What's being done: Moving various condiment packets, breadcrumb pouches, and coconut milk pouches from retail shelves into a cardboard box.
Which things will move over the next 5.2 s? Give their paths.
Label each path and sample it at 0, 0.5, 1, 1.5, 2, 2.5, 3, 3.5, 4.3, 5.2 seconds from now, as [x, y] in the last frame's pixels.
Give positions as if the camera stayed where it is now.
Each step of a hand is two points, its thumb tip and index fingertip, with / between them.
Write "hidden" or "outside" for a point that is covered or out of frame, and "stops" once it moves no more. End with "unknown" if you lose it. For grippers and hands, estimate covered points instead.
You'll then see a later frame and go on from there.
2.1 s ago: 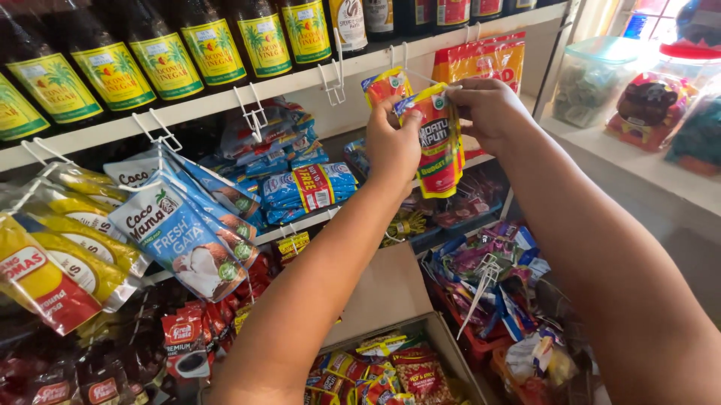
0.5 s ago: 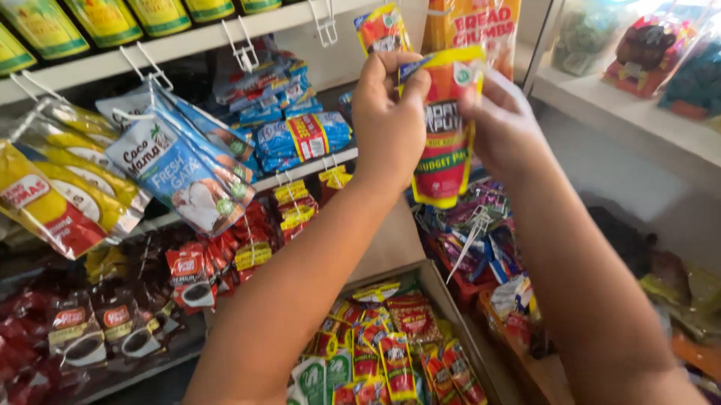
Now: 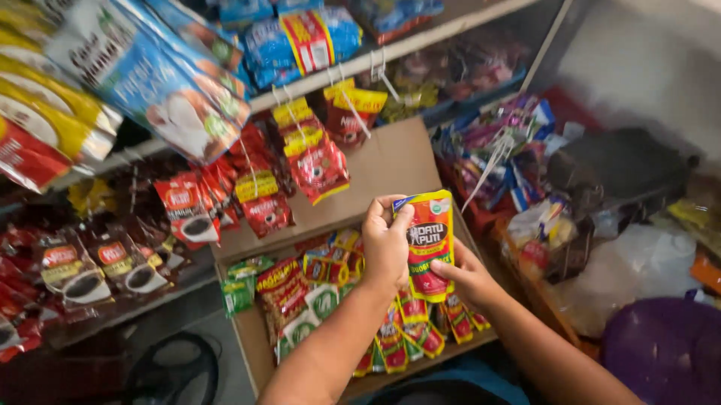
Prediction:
red and yellow Datu Puti pouch: [427, 245] [396, 287] [365, 261] hidden hidden hidden hidden hidden hidden hidden
red and yellow Datu Puti pouch: outside outside outside outside outside outside outside outside [413, 179] [360, 246]
left hand: [407, 207]/[404, 202] [393, 298]/[386, 289] [387, 279]/[384, 271] [431, 105]/[433, 101] outside outside outside outside [401, 162]/[401, 162] [369, 262]/[368, 251]
right hand: [433, 266]/[427, 232] [398, 299]/[399, 296] [397, 282]/[397, 268] [447, 110]/[437, 102] outside outside outside outside [426, 191]/[410, 170] [388, 279]/[385, 265]

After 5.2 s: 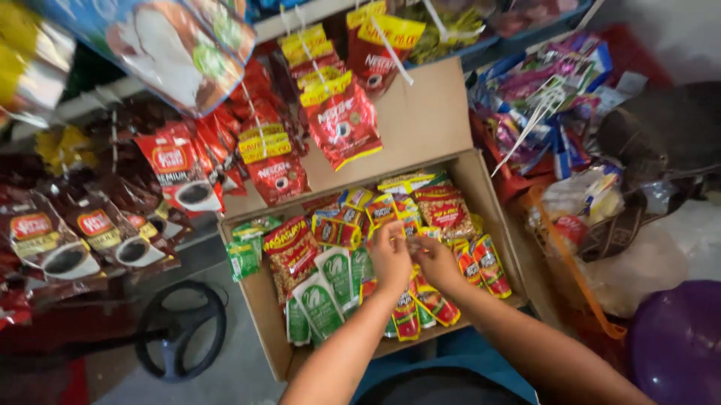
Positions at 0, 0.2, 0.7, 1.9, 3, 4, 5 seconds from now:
left hand: [397, 234]/[396, 222] [430, 182]/[433, 175] outside outside outside outside outside
right hand: [414, 250]/[411, 235] [438, 182]/[428, 178] outside outside outside outside outside

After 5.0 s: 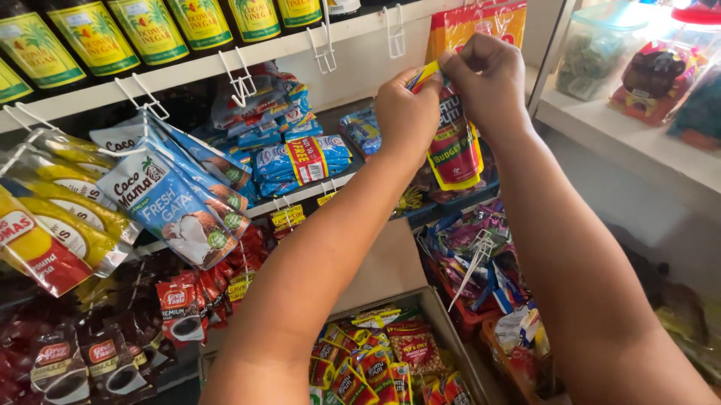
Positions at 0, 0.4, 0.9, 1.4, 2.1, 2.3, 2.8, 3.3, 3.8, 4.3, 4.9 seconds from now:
red and yellow Datu Puti pouch: [452, 133] [449, 162] [420, 311] outside [324, 398] hidden hidden hidden hidden hidden hidden
orange bread crumbs pouch: [482, 36] [482, 36] [482, 36] [482, 36] [482, 36] [482, 36] [482, 36] [487, 57] [503, 61] [528, 51] [582, 51]
left hand: [439, 70]/[434, 67] [442, 113]/[436, 109] [409, 274]/[412, 269] [340, 383]/[336, 378] outside outside/[347, 401] [431, 228]/[431, 208] [472, 92]/[448, 68] [489, 68]/[458, 58] [515, 58]/[489, 47] [552, 58]/[523, 48]
right hand: [444, 58]/[460, 75] [458, 101]/[459, 109] [433, 309]/[414, 291] [362, 404]/outside outside outside/[343, 384] [445, 202]/[439, 191] [540, 49]/[545, 41] [531, 40]/[523, 42] [559, 36]/[554, 40] [618, 29]/[610, 31]

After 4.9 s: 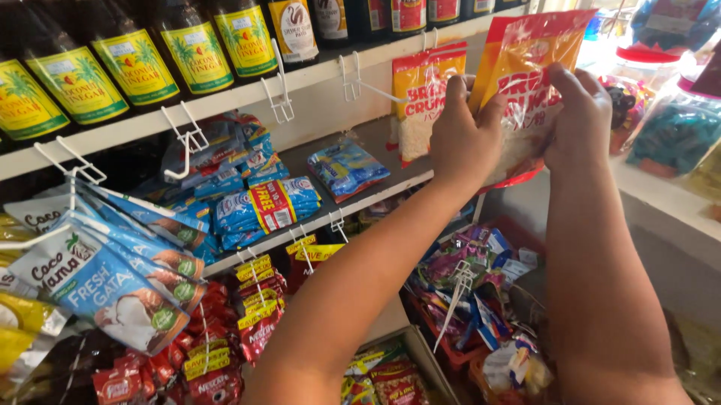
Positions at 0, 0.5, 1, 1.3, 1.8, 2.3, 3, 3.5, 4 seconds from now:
orange bread crumbs pouch: [527, 99] [453, 233] outside outside outside stops
left hand: [502, 97]/[475, 87] [428, 216]/[415, 210] outside outside outside [334, 381]/[335, 369] [438, 105]/[414, 84] [422, 78]/[390, 73] [423, 63]/[420, 62]
right hand: [558, 70]/[552, 71] [505, 219]/[505, 179] outside outside outside [346, 370]/[341, 363] [495, 48]/[498, 46] [489, 46]/[481, 47] [486, 47]/[480, 48]

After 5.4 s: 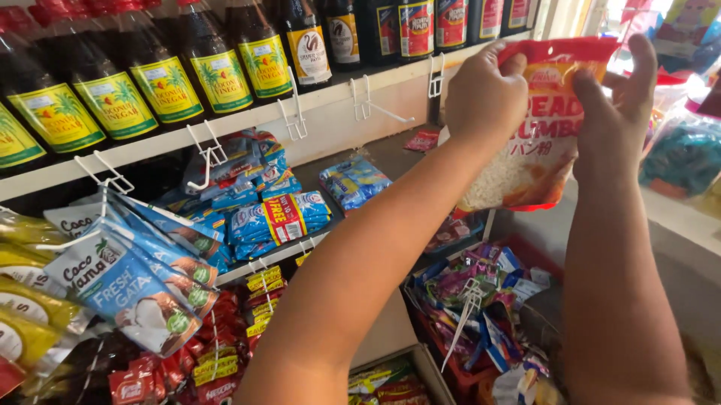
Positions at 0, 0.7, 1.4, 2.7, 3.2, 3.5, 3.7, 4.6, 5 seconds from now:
orange bread crumbs pouch: [539, 126] outside outside outside outside stops
blue Coco Mama coconut milk pouch: [118, 290] [118, 290] [118, 290] [118, 290] [118, 290] [118, 290] [72, 255] [56, 266] [51, 265]
left hand: [519, 57]/[508, 46] [353, 359]/[366, 347] outside outside outside [95, 354]/[59, 318] [114, 299]/[86, 260] [33, 273]/[47, 263] [7, 257]/[28, 248]
right hand: [575, 83]/[629, 39] outside/[432, 330] outside outside outside [143, 352]/[142, 345] [139, 241]/[134, 231] [61, 180]/[84, 195] outside/[63, 186]

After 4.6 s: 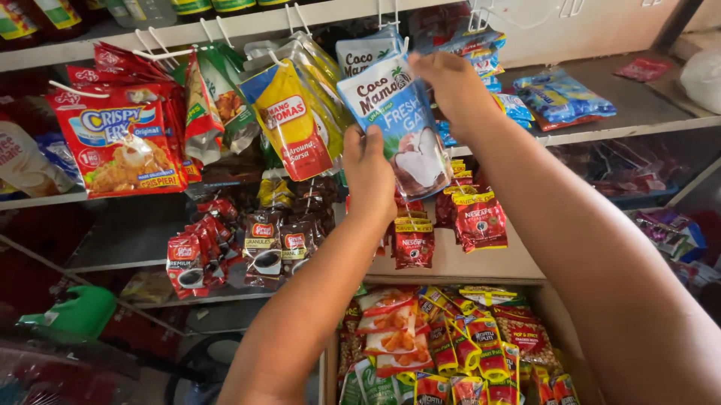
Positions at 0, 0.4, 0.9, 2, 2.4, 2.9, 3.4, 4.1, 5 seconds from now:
blue Coco Mama coconut milk pouch: [397, 126] [401, 123] [386, 126] [449, 252] [420, 346] [374, 360] [355, 358] [355, 358] hidden
blue Coco Mama coconut milk pouch: [367, 56] [367, 56] [367, 56] [367, 56] [367, 56] [367, 56] [367, 56] [367, 56] [406, 120]
left hand: [374, 128]/[378, 124] [370, 110]/[377, 108] [363, 120]/[369, 113] [411, 259]/[422, 253] [402, 344]/[402, 342] [363, 362]/[351, 353] [365, 351]/[368, 339] [408, 199]/[396, 181] [407, 129]/[400, 118]
right hand: [414, 57]/[413, 74] [393, 26]/[398, 64] [405, 57]/[404, 61] [460, 290]/[458, 261] [431, 364]/[430, 355] [386, 373]/[391, 349] [373, 361]/[373, 340] [420, 206]/[416, 188] [414, 67]/[410, 71]

